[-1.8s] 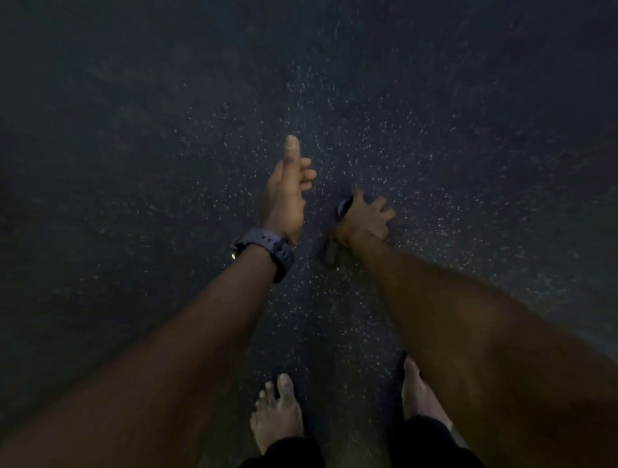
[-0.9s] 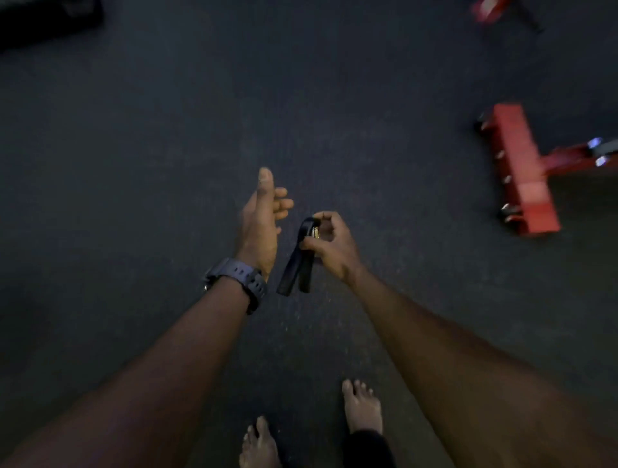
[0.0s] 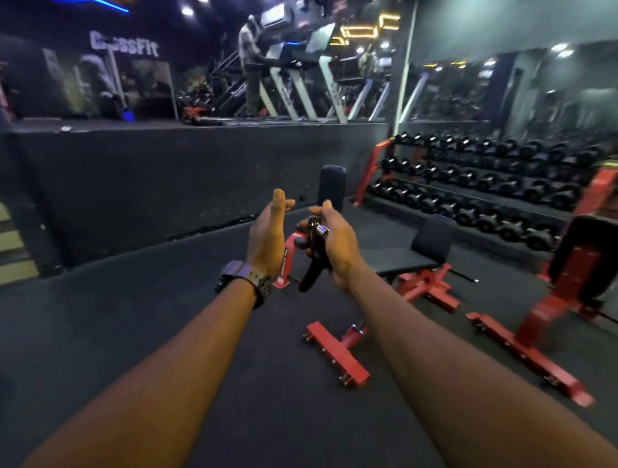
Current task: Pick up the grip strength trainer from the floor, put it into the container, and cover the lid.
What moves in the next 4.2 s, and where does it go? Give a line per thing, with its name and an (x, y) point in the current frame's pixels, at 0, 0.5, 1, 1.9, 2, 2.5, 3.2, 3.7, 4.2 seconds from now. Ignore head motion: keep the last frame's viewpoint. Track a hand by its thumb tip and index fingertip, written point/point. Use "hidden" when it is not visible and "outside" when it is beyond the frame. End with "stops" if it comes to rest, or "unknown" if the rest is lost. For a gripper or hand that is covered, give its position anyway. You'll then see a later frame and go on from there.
black grip strength trainer: (317, 246) (474, 235) outside hidden hidden hidden hidden hidden hidden
left hand: (276, 191)/(300, 204) (430, 164)/(436, 181) outside unknown
right hand: (323, 204)/(308, 215) (527, 165)/(461, 190) outside unknown

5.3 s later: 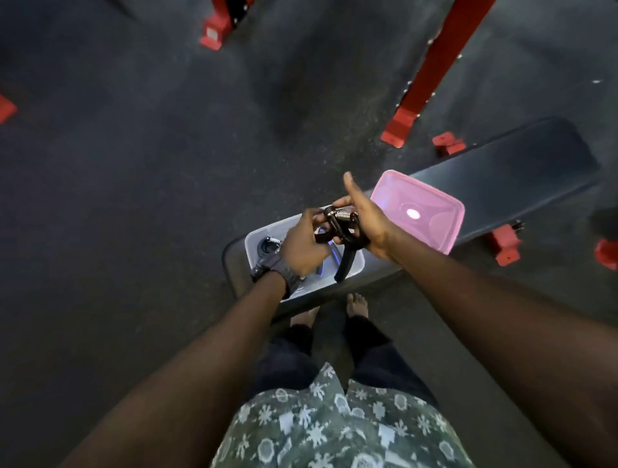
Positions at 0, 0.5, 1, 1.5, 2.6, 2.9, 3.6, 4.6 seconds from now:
black grip strength trainer: (344, 234) (327, 233) (325, 238) (340, 234) (340, 234) hidden hidden hidden
pink plastic lid: (415, 212) (415, 212) (415, 212) (415, 212) (393, 199) (342, 210) (303, 252) (304, 249)
left hand: (329, 249)/(324, 221) (329, 257)/(321, 256) (330, 259)/(318, 259) (424, 197)/(420, 192) (405, 182)/(403, 192) (338, 230)/(327, 219) (324, 275)/(317, 281) (319, 278)/(322, 294)
right hand: (338, 177)/(329, 213) (330, 222)/(328, 218) (329, 225)/(321, 219) (436, 202)/(436, 202) (413, 204)/(411, 199) (351, 189)/(353, 174) (305, 224)/(297, 209) (311, 248)/(312, 203)

